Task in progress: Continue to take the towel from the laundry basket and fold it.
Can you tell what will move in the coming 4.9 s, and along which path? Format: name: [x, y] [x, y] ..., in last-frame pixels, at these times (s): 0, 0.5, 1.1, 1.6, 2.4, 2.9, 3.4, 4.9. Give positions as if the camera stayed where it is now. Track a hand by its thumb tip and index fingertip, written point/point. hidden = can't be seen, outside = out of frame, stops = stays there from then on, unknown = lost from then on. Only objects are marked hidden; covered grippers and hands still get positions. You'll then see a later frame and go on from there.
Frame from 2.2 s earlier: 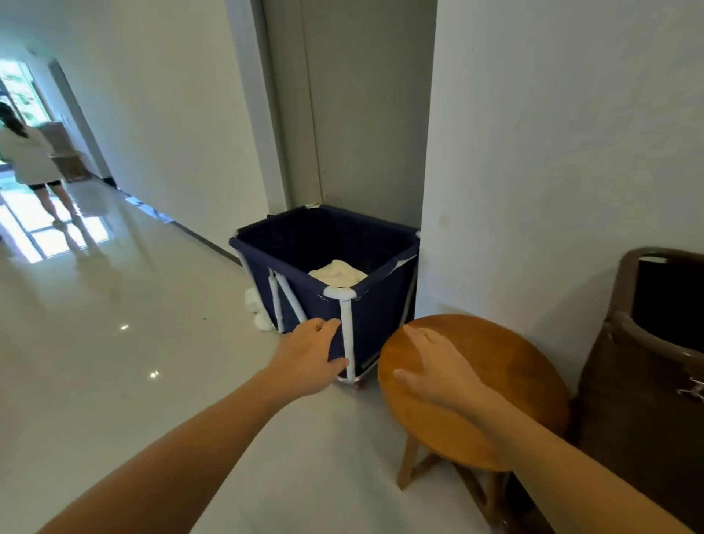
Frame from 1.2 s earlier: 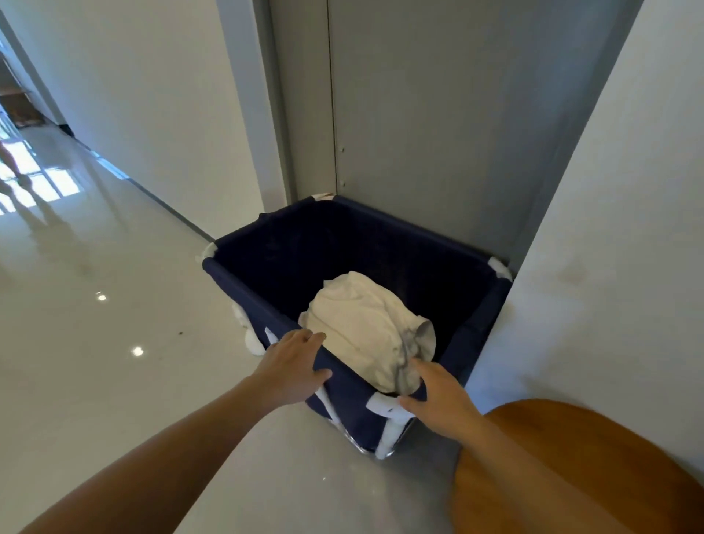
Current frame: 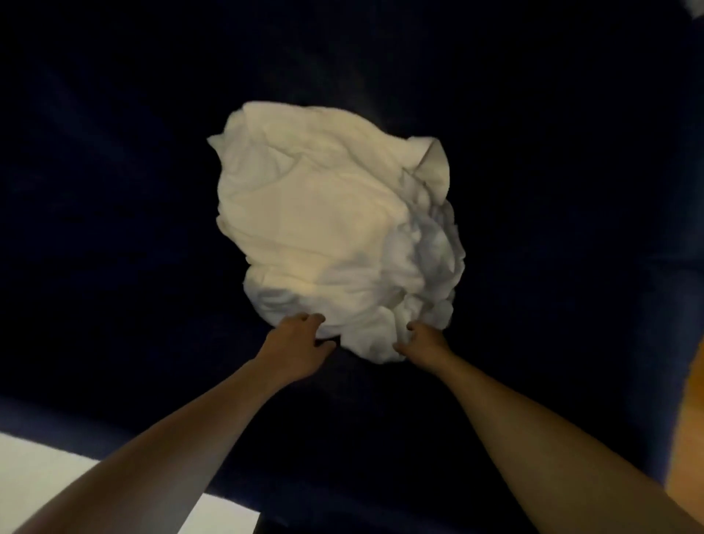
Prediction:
white towel: [380, 314] [368, 318] [347, 318] [329, 295] [287, 253] [365, 310] [421, 314] [445, 334]
left hand: [334, 342]/[324, 318] [337, 337]/[333, 317] [363, 274]/[319, 292] unknown
right hand: [390, 347]/[404, 331] [390, 344]/[393, 349] [369, 244]/[370, 256] [497, 344]/[502, 301] unknown

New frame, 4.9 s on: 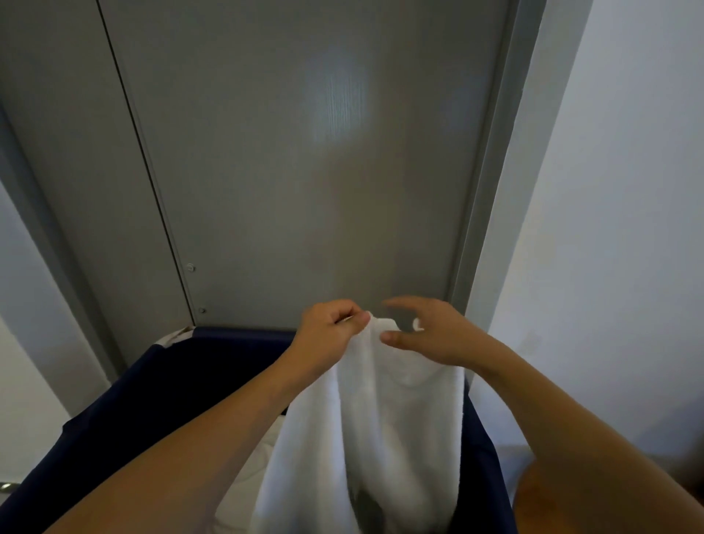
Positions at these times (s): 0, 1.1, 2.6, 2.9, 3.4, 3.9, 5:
white towel: [368, 429] [362, 412] [374, 402] [370, 395] [365, 408] [378, 399] [379, 400]
left hand: [365, 313]/[357, 334] [365, 292]/[351, 314] [371, 289]/[370, 310] [331, 309]/[329, 328] [366, 284]/[363, 300] [327, 330]/[322, 348] [344, 299]/[336, 319]
right hand: [379, 334]/[379, 307] [361, 313]/[357, 295] [386, 268]/[389, 287] [424, 250]/[420, 271] [362, 299]/[363, 306] [430, 251]/[426, 272] [426, 267]/[420, 284]

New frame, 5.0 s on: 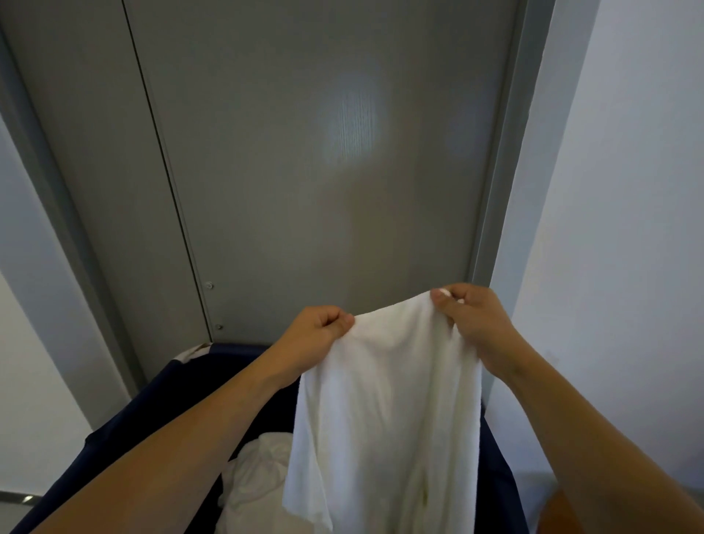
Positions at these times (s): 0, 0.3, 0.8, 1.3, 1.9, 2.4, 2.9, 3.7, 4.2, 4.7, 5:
white towel: [387, 418] [375, 434] [397, 419] [391, 424] [398, 411] [395, 465] [391, 487] [378, 476] [374, 475] [369, 468] [370, 471]
left hand: [353, 317]/[345, 337] [390, 301]/[388, 321] [360, 333]/[358, 352] [381, 303]/[392, 316] [314, 332]/[323, 335] [388, 354]/[394, 357] [378, 372]/[389, 372] [365, 355]/[376, 360] [378, 357]/[393, 360] [376, 357]/[381, 360] [377, 356]/[382, 361]
right hand: [433, 286]/[428, 302] [381, 322]/[379, 327] [432, 284]/[438, 314] [380, 328]/[374, 302] [436, 299]/[444, 324] [400, 338]/[403, 351] [384, 394]/[381, 376] [391, 378]/[395, 384] [387, 354]/[392, 356] [378, 378]/[385, 378] [378, 387]/[381, 383]

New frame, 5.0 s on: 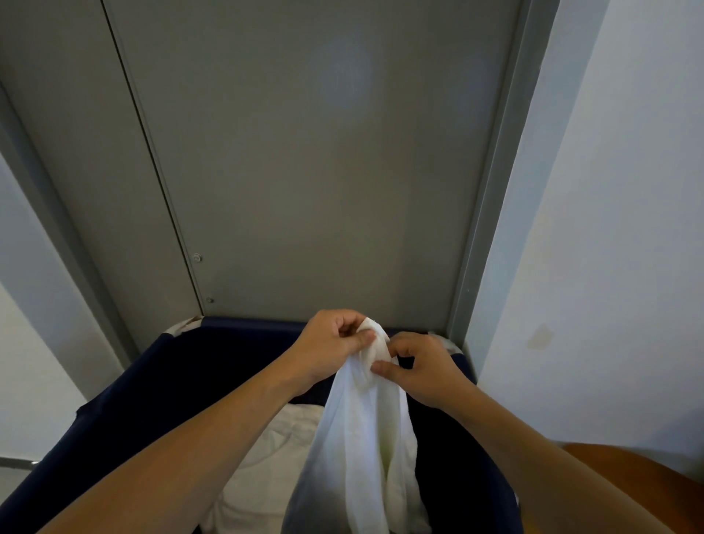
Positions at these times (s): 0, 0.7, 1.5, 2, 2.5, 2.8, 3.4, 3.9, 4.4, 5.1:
white towel: [361, 446] [363, 401] [351, 382] [356, 396] [348, 403] [354, 405] [359, 409] [366, 430] [347, 415] [334, 415]
left hand: [370, 332]/[375, 336] [312, 283]/[317, 286] [333, 240]/[339, 257] [369, 307]/[354, 304] [363, 304]/[348, 290] [356, 266]/[340, 271] [320, 269]/[317, 271] [365, 356]/[371, 321] [356, 261]/[343, 284] [306, 259]/[301, 278]
right hand: [371, 362]/[374, 358] [413, 305]/[411, 321] [395, 292]/[379, 298] [384, 296]/[379, 289] [394, 302]/[392, 309] [376, 299]/[379, 302] [396, 359]/[388, 365] [393, 342]/[394, 344] [392, 373]/[383, 364] [382, 392]/[384, 396]

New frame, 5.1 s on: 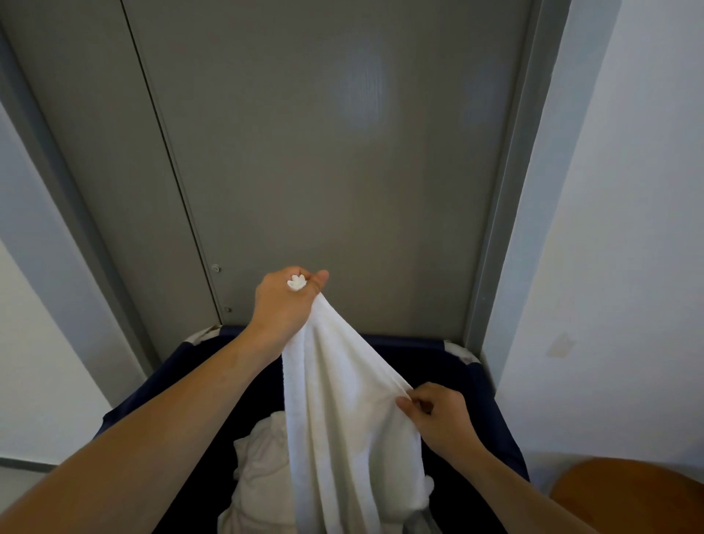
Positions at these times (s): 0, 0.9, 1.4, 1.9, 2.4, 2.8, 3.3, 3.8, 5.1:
white towel: [350, 424] [375, 460] [362, 447] [348, 438] [354, 444] [354, 444] [354, 445] [354, 445] [371, 460]
left hand: [321, 269]/[316, 288] [407, 385]/[401, 365] [381, 341]/[377, 343] [351, 327]/[345, 330] [317, 337]/[311, 341] [308, 338]/[303, 341] [296, 342]/[290, 346] [295, 341]/[289, 344] [367, 319]/[390, 354]
right hand: [398, 401]/[400, 405] [387, 356]/[380, 357] [383, 442]/[394, 432] [367, 473]/[382, 476] [452, 441]/[451, 429] [474, 434]/[471, 426] [463, 419]/[475, 414] [482, 426]/[470, 427] [369, 368]/[368, 366]

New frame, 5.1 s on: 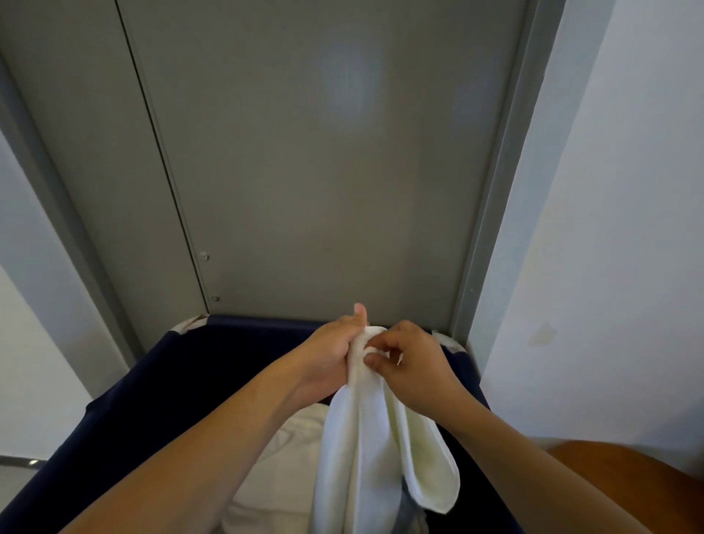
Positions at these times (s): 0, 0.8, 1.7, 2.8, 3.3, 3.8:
white towel: [368, 440] [377, 430] [386, 421] [357, 401] [357, 370] [375, 347]
left hand: [365, 305]/[387, 339] [375, 328]/[391, 325] [376, 328]/[389, 326] [320, 296]/[322, 295] [300, 260]/[301, 258] [309, 203]/[310, 199]
right hand: [367, 353]/[365, 351] [372, 327]/[378, 326] [381, 327]/[386, 326] [417, 402]/[430, 418] [469, 337]/[479, 335] [513, 260]/[522, 256]

